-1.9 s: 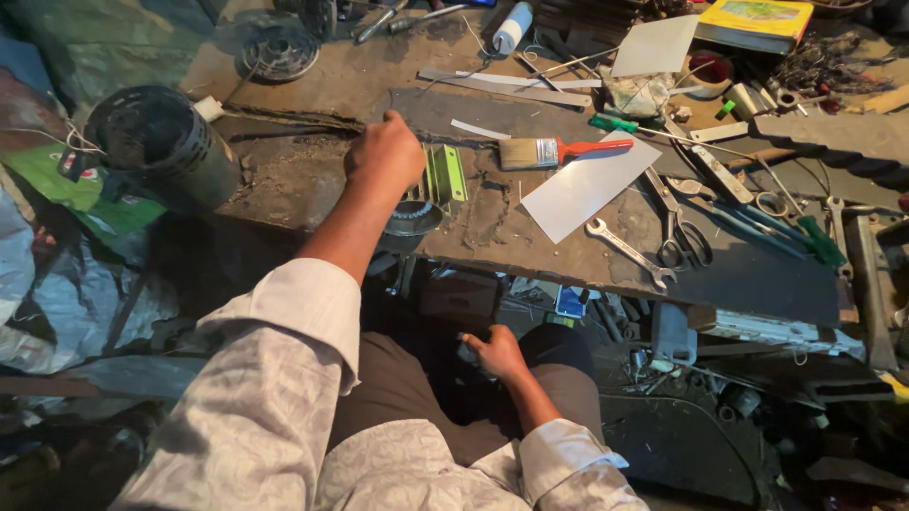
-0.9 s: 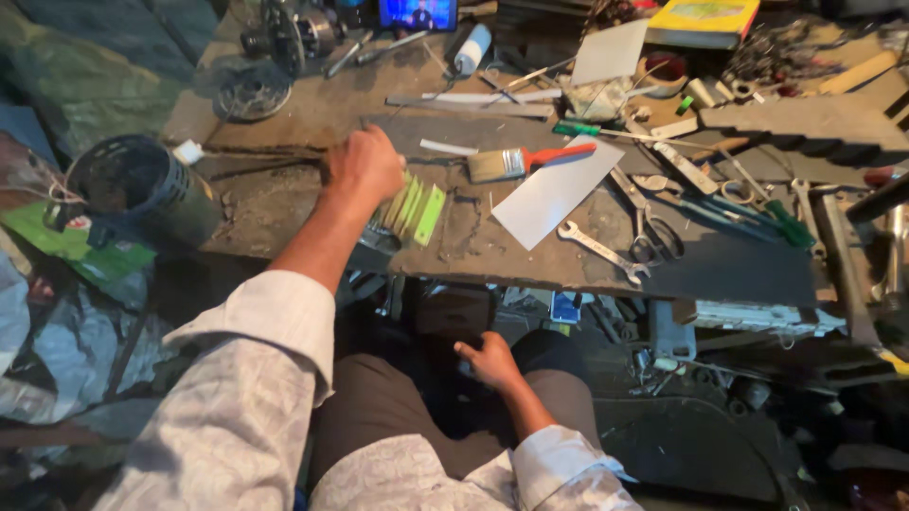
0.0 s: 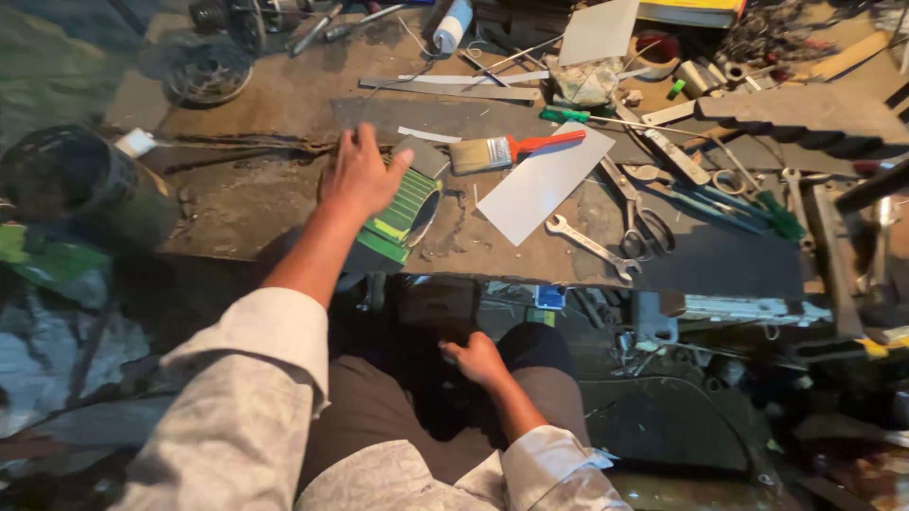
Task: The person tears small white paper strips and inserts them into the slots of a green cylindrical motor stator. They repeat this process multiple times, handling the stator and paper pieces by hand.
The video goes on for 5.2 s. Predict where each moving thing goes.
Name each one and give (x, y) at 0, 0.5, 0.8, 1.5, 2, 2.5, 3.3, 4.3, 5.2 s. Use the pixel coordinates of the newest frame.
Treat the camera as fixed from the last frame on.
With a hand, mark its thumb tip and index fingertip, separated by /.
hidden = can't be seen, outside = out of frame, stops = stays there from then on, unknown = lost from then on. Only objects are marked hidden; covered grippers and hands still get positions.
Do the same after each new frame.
left hand: (419, 147)/(373, 127) (420, 144)/(385, 161) (418, 146)/(385, 164) (407, 148)/(382, 168) (403, 150)/(383, 169) (405, 148)/(381, 158) (407, 145)/(380, 151) (404, 150)/(378, 155) (187, 176)/(184, 177)
right hand: (434, 339)/(444, 344) (436, 341)/(446, 347) (436, 342)/(442, 337) (435, 339)/(441, 339) (435, 340)/(439, 337) (437, 341)/(445, 340) (444, 338)/(465, 349) (441, 339)/(461, 354) (481, 206)/(495, 199)

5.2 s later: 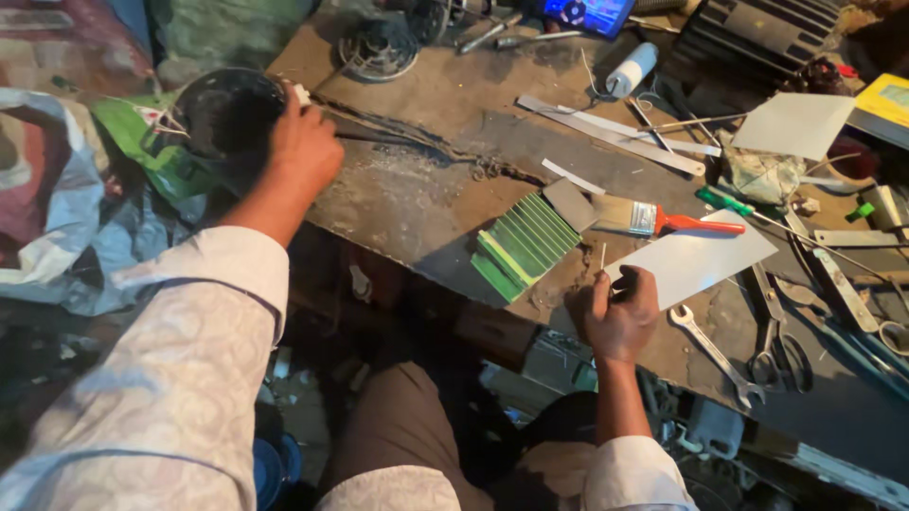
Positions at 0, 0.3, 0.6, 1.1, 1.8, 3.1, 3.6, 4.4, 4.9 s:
left hand: (330, 149)/(326, 147) (330, 166)/(322, 172) (338, 165)/(328, 177) (327, 153)/(325, 155) (238, 459)/(238, 444) (346, 165)/(326, 150) (496, 175)/(478, 149) (559, 219)/(553, 171) (558, 216)/(550, 168)

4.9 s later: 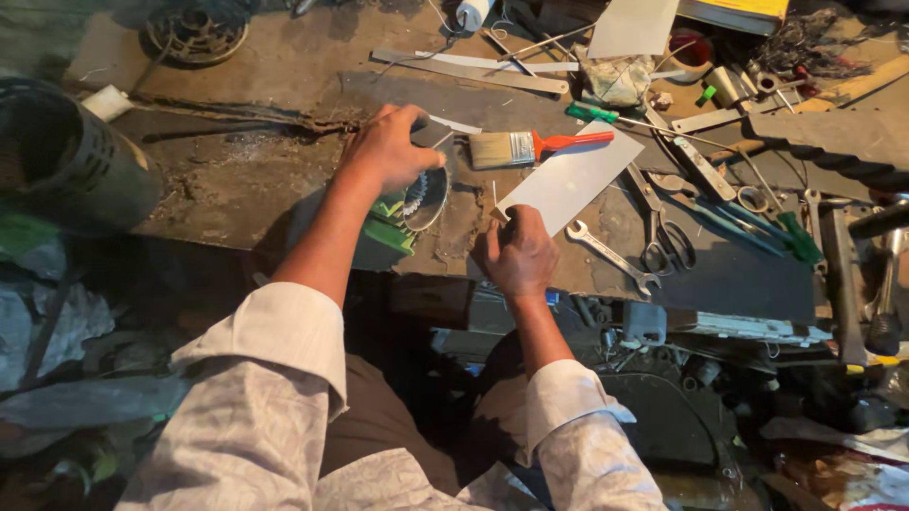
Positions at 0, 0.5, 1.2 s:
left hand: (440, 162)/(421, 115) (443, 164)/(424, 116) (456, 176)/(444, 130)

